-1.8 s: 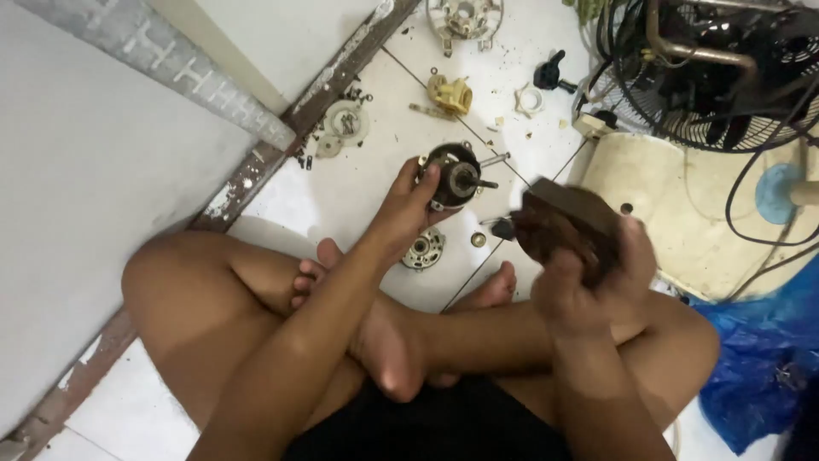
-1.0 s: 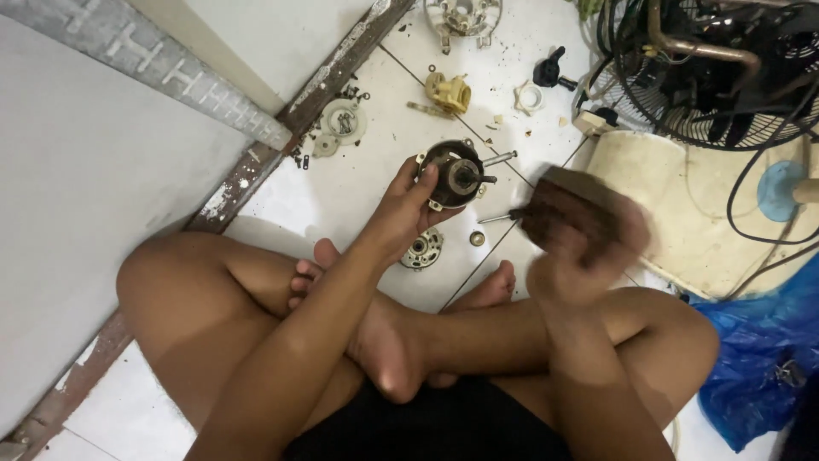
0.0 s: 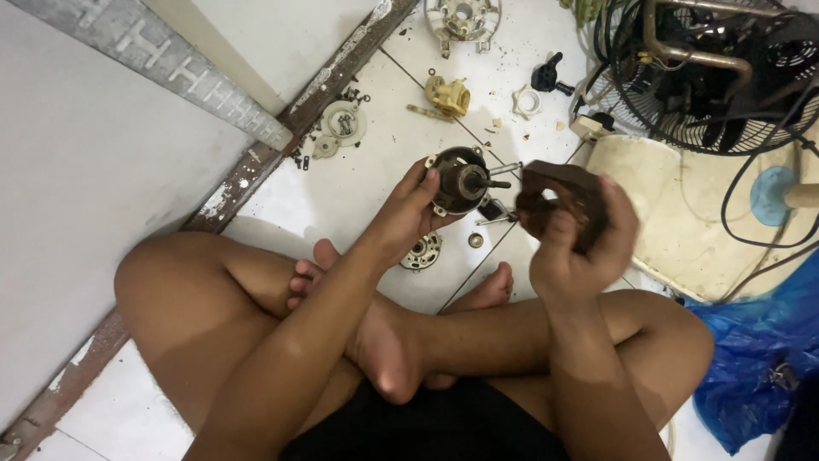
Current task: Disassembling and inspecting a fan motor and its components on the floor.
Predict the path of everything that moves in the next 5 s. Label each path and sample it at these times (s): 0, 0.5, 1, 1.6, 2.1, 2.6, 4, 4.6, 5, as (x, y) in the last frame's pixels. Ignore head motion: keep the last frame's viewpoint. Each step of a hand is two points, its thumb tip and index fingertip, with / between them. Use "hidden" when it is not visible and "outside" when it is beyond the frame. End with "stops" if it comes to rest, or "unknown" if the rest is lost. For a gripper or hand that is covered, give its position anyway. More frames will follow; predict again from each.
motor housing with rotor and shaft: (459, 181) (450, 171) (456, 177) (434, 166) (439, 174) (435, 169) (428, 168) (450, 178) (444, 172)
brown stator with copper windings: (561, 205) (544, 207) (538, 198) (519, 211) (599, 193) (582, 182) (526, 168) stops
small black capacitor with wires: hidden hidden hidden hidden (478, 236) (478, 229) (499, 257) stops
left hand: (433, 169)/(447, 157) (420, 165)/(434, 153) (429, 170)/(441, 159) (410, 162)/(420, 157) (426, 172)/(428, 159) (427, 170)/(428, 158) (390, 146)/(450, 170) (426, 167)/(447, 170) (419, 160)/(439, 166)
right hand: (568, 214)/(614, 181) (542, 198)/(583, 167) (538, 199)/(578, 166) (516, 208)/(544, 175) (618, 172)/(590, 191) (633, 154)/(592, 153) (533, 158)/(563, 150) (513, 168)/(551, 141) (508, 166)/(552, 139)

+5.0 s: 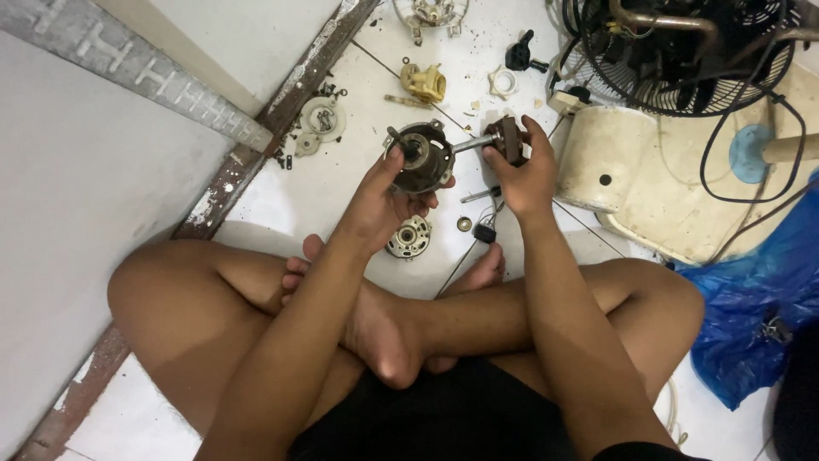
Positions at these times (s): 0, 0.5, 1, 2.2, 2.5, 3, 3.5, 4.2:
small black capacitor with wires: (484, 233) (484, 227) (491, 217) (531, 109) stops
black-handled screwdriver: (490, 193) (490, 193) (490, 193) (490, 193) (490, 193) (503, 195) (495, 184) (463, 167)
left hand: (395, 147)/(416, 152) (394, 148)/(417, 153) (394, 150)/(417, 155) (392, 149)/(411, 151) (390, 147)/(413, 152) (386, 140)/(438, 158) (410, 164)/(420, 153) (401, 154)/(393, 152)
right hand: (487, 147)/(529, 116) (475, 239)/(487, 232) (479, 232)/(490, 226) (533, 155)/(528, 152) (503, 205)/(492, 180) (500, 208)/(500, 194) (495, 190)/(496, 181) (463, 176)/(471, 150)

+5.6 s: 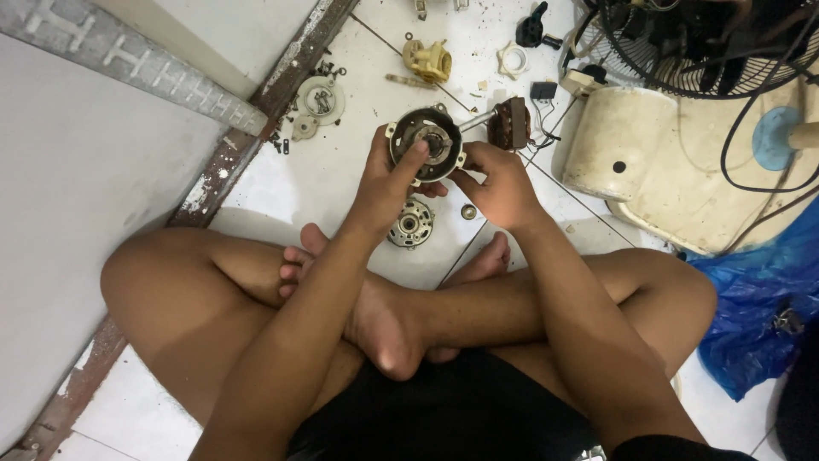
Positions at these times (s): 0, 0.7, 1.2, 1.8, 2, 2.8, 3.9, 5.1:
motor housing with rotor and shaft: (426, 143) (427, 143) (388, 124) (382, 119) (387, 120) (426, 146) stops
black-handled screwdriver: (468, 164) (470, 166) (459, 158) (481, 157) (499, 153) stops
tiny metal clip: hidden hidden (425, 157) (425, 157) (434, 161) (538, 159) (473, 202) (462, 197)
left hand: (422, 142)/(415, 133) (423, 144)/(414, 135) (366, 131)/(381, 123) (370, 122)/(369, 112) (396, 126)/(368, 101) (437, 166)/(413, 135) (465, 205)/(472, 193) (454, 202)/(456, 199)
right hand: (455, 176)/(455, 157) (457, 171)/(458, 156) (455, 170)/(457, 147) (436, 176)/(428, 158) (439, 169)/(439, 166) (548, 163)/(535, 148) (477, 198)/(478, 178) (462, 199)/(461, 180)

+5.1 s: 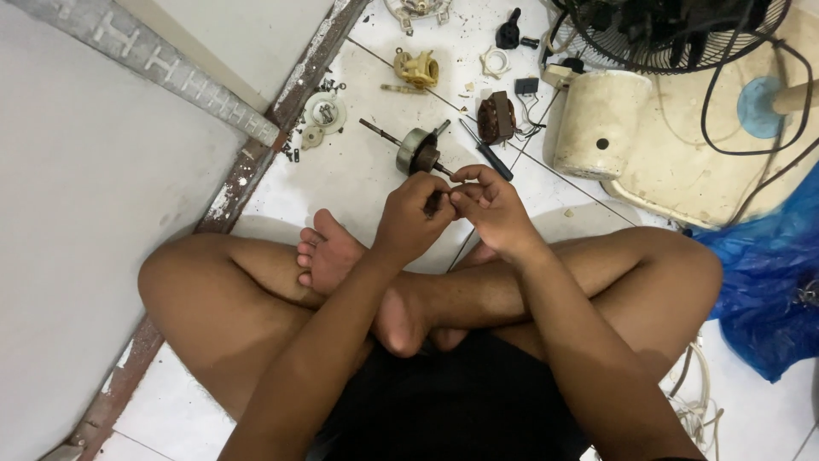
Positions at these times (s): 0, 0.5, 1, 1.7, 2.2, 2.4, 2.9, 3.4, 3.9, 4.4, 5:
left hand: (444, 197)/(446, 194) (443, 198)/(446, 195) (441, 196)/(446, 194) (440, 185)/(441, 180) (440, 181)/(444, 178) (440, 182)/(445, 180) (448, 194)/(448, 185) (454, 201)/(447, 194) (454, 204)/(447, 198) stops
right hand: (455, 196)/(453, 179) (454, 199)/(454, 182) (447, 200)/(452, 187) (448, 193)/(449, 179) (445, 195)/(450, 183) (445, 195)/(451, 186) (450, 190)/(447, 188) (456, 187)/(448, 194) stops

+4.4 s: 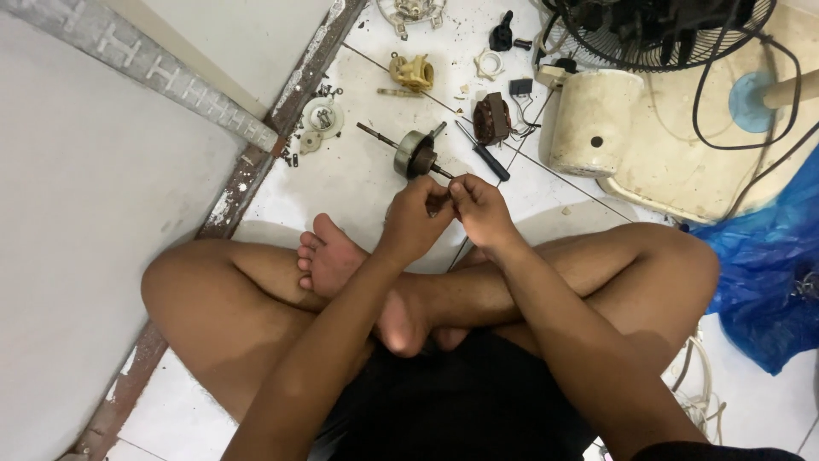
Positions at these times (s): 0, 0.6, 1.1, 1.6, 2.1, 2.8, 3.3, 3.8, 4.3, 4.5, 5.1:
left hand: (449, 205)/(443, 197) (449, 207)/(445, 200) (450, 209)/(446, 201) (452, 208)/(448, 199) (451, 208)/(450, 202) (441, 197)/(446, 179) (442, 188)/(438, 176) (446, 195)/(436, 179) (451, 197)/(439, 170) (451, 195)/(441, 184) (438, 186)/(440, 183)
right hand: (455, 185)/(443, 195) (455, 185)/(446, 198) (456, 186)/(447, 196) (457, 183)/(449, 194) (458, 183)/(451, 194) (449, 184)/(445, 189) (451, 185)/(444, 188) (455, 180)/(445, 185) stops

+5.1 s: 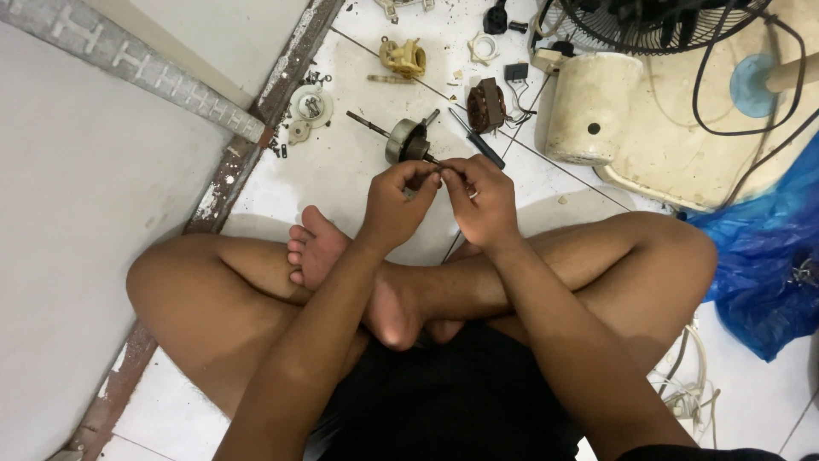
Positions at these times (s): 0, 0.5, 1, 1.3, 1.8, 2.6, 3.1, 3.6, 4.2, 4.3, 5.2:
small round brass bushing: hidden hidden hidden hidden hidden hidden hidden hidden (457, 197) (457, 197) (464, 173)
left hand: (435, 175)/(438, 172) (431, 178)/(442, 180) (432, 184)/(443, 184) (433, 189)/(443, 188) (434, 192)/(441, 193) (429, 184)/(434, 185) (422, 180)/(428, 182) (429, 181)/(428, 179) (403, 168)/(404, 164) (403, 171)/(403, 167) (419, 226)/(408, 186)
right hand: (446, 173)/(440, 167) (448, 173)/(435, 174) (450, 177)/(444, 188) (454, 176)/(449, 191) (454, 174)/(454, 192) (444, 176)/(438, 173) (438, 182)/(431, 178) (435, 182)/(431, 176) (488, 139)/(519, 113) (469, 162)/(495, 140) (459, 181)/(461, 169)

